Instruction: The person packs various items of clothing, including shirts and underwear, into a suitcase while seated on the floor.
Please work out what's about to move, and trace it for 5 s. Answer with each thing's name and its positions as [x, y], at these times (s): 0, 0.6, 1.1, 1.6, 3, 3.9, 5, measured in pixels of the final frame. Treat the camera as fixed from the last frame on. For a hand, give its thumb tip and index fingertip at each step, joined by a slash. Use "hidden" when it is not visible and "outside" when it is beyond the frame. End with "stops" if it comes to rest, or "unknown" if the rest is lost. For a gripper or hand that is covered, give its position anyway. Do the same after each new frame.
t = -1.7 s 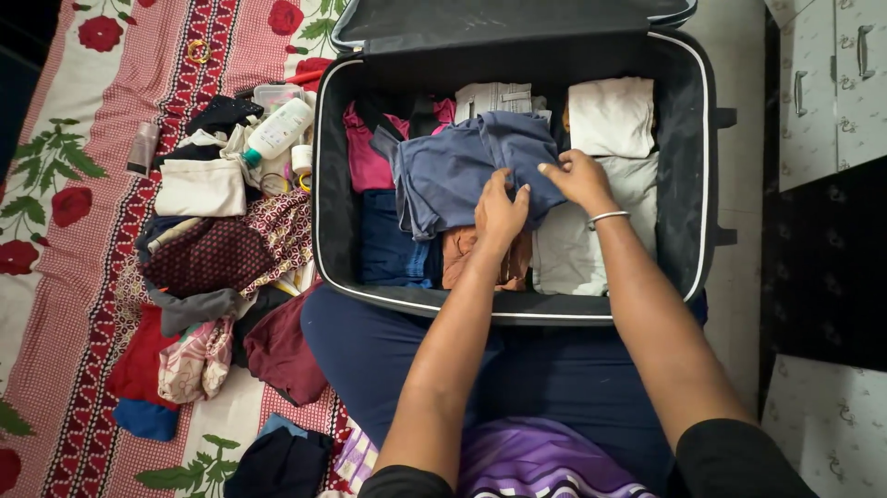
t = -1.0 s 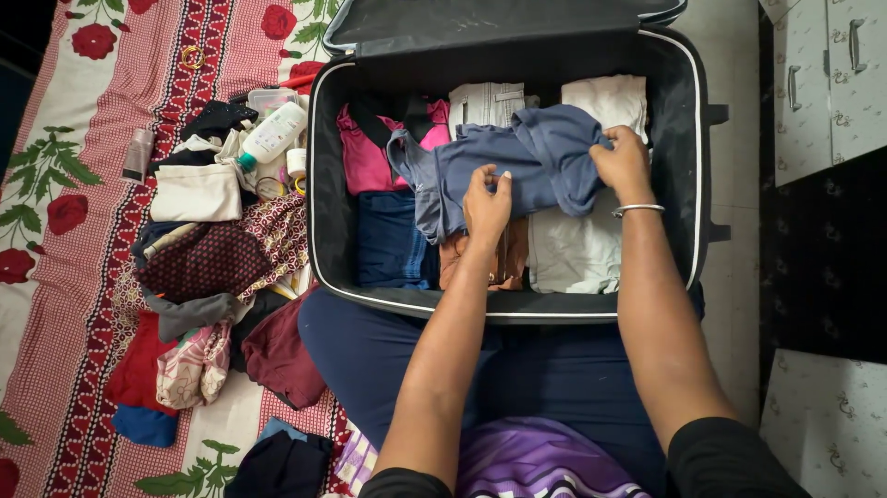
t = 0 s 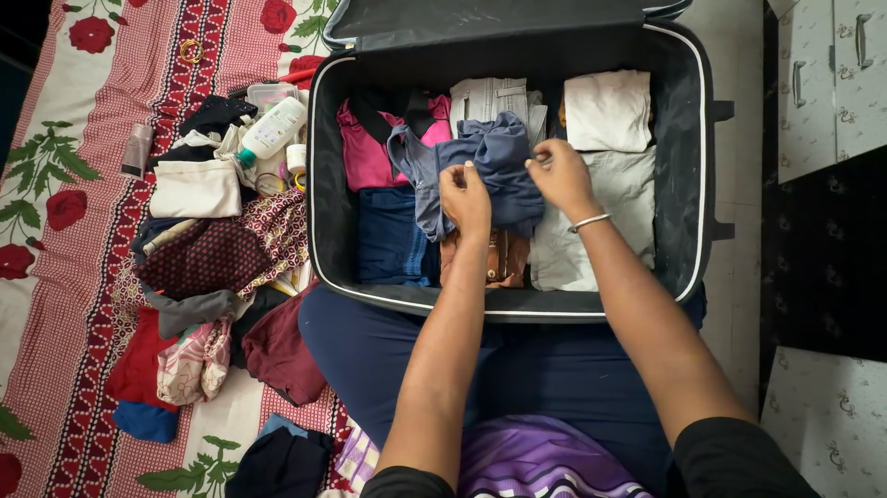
blue-grey tank top: [474, 163] [473, 165] [530, 161] [521, 176] [551, 159] [517, 182] [409, 215]
left hand: [470, 164]/[467, 172] [492, 167]/[480, 166] [473, 161]/[478, 165] [459, 164]/[464, 169] [474, 165]/[473, 170] [500, 169]/[494, 172] [401, 205]/[393, 194]
right hand: [527, 166]/[536, 153] [509, 178]/[521, 168] [572, 144]/[572, 131] [540, 170]/[553, 150] [565, 151]/[582, 131] [524, 169]/[526, 166] [532, 144]/[526, 152]

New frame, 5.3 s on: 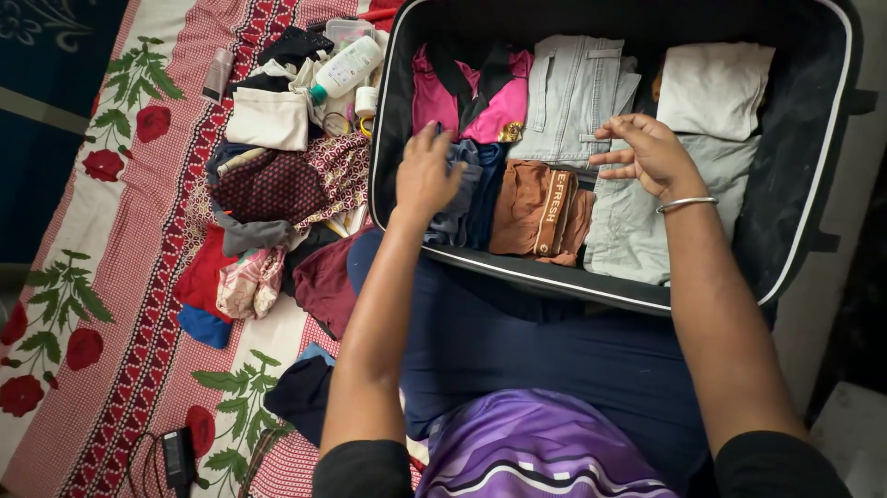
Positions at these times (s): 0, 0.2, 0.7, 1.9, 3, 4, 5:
blue-grey tank top: [455, 196] [447, 200] [447, 204] [441, 170] stops
maroon underwear with orange waistband: [324, 284] [324, 284] [324, 284] [320, 275] [193, 263] [653, 160] [596, 218]
left hand: [462, 169]/[447, 133] [482, 211]/[476, 148] [474, 203]/[458, 155] [267, 236]/[269, 244] [104, 263]/[120, 254] [560, 261]/[534, 213] [565, 254]/[570, 203]
right hand: [616, 119]/[607, 127] [616, 121]/[608, 129] [615, 126]/[608, 134] [566, 253]/[560, 232] [555, 274]/[550, 250] [776, 152]/[749, 108] [681, 231]/[676, 212]

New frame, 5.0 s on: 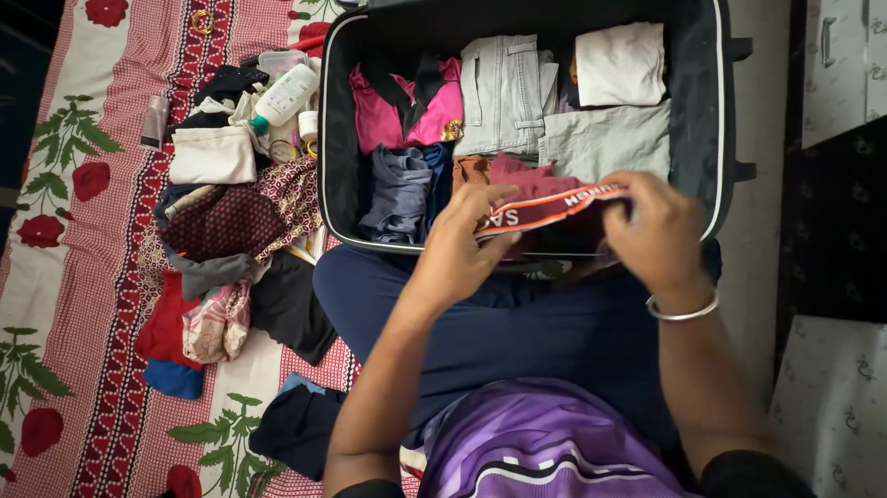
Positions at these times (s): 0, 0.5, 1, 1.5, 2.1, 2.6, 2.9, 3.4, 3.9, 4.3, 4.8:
maroon underwear with orange waistband: [541, 201] [573, 190] [552, 218] [543, 224] [537, 221] [526, 177] [529, 173] [530, 184] stops
left hand: [514, 237]/[509, 188] [452, 188]/[450, 168] [425, 211]/[432, 196] [449, 263]/[454, 256] [448, 220]/[442, 205] [453, 116]/[454, 115] [466, 130]/[469, 125] [504, 148]/[507, 147] [502, 141]/[501, 144] [506, 147]/[507, 145] [517, 162]/[513, 147]
right hand: [616, 198]/[608, 181] [694, 145]/[699, 136] [685, 194]/[678, 181] [648, 267]/[640, 232] [650, 231]/[643, 215] [606, 97]/[600, 100] [584, 107]/[578, 109] [536, 142]/[529, 133] [528, 147]/[526, 138] [519, 159]/[518, 149] [522, 170]/[520, 158]

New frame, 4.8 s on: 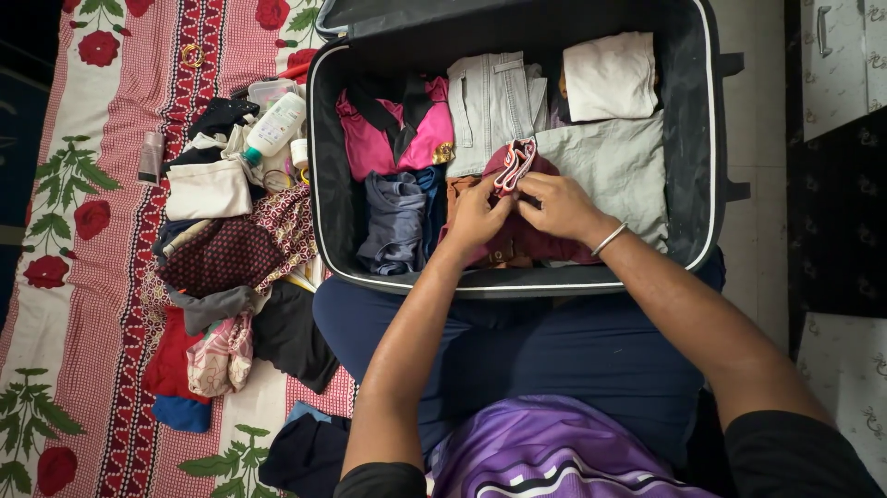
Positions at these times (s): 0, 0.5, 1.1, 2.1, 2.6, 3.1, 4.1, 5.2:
maroon underwear with orange waistband: [524, 219] [535, 221] [546, 181] [580, 218] [596, 212] [569, 172] [633, 183] [545, 171]
left hand: [516, 195]/[510, 178] [509, 198]/[514, 179] [530, 210]/[503, 171] [553, 203]/[538, 181] [563, 226]/[547, 215] [455, 179]/[462, 162] [595, 264]/[565, 226] [475, 156]/[461, 150]
right hand: [521, 202]/[518, 190] [523, 199]/[517, 167] [557, 135]/[559, 105] [597, 188]/[580, 153] [627, 177]/[617, 139] [650, 112]/[658, 94] [674, 123]/[677, 112] [616, 126]/[628, 123]

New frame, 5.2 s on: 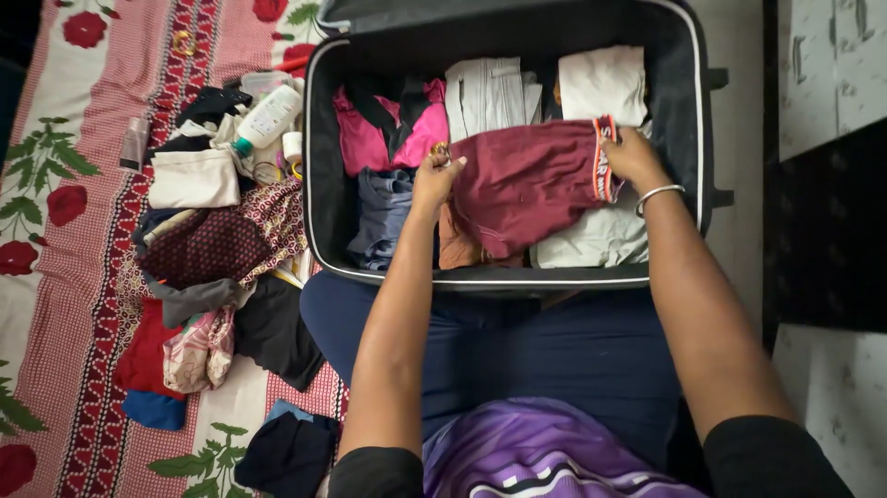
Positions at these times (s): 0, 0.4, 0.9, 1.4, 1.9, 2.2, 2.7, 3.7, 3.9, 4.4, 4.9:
maroon underwear with orange waistband: [529, 180] [527, 176] [502, 183] [522, 178] [555, 169] [547, 175] [536, 186] [514, 168] [465, 166] [393, 211] [385, 220]
left hand: [463, 161]/[449, 156] [468, 172]/[451, 158] [469, 173]/[458, 171] [473, 166]/[465, 159] [555, 154]/[551, 145] [511, 166]/[500, 169] [514, 163]/[506, 174] [498, 157]/[498, 146] [446, 153]/[446, 142] [378, 191]/[354, 177] [422, 259]/[410, 186]
right hand: [597, 139]/[607, 138] [587, 157]/[610, 119] [534, 176]/[544, 140] [587, 152]/[603, 123] [589, 154]/[602, 128] [588, 154]/[601, 129] [540, 179]/[544, 149] [560, 162]/[567, 156] [561, 163]/[567, 159] [559, 167]/[567, 162] [555, 175]/[564, 166]

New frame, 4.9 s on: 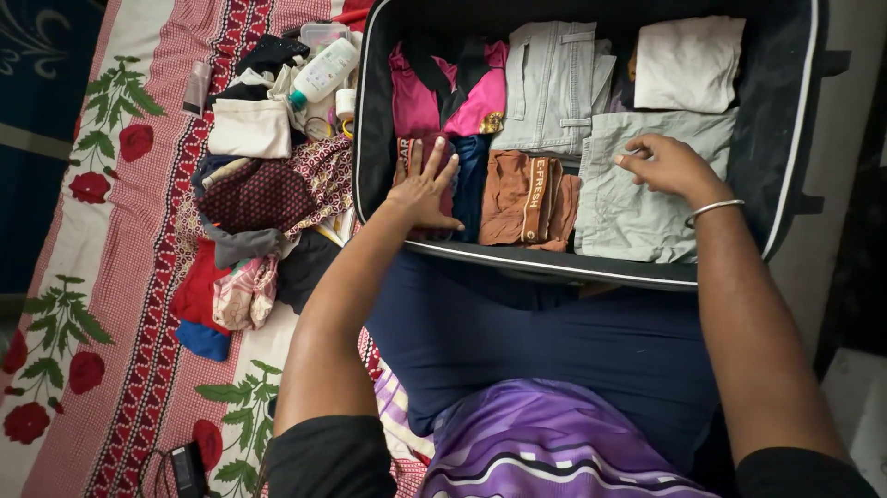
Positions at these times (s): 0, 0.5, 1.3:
left hand: [460, 232]/[457, 153] [466, 215]/[460, 144] [459, 197]/[431, 141]
right hand: [617, 161]/[628, 152] [609, 172]/[620, 160] [606, 175]/[618, 162]

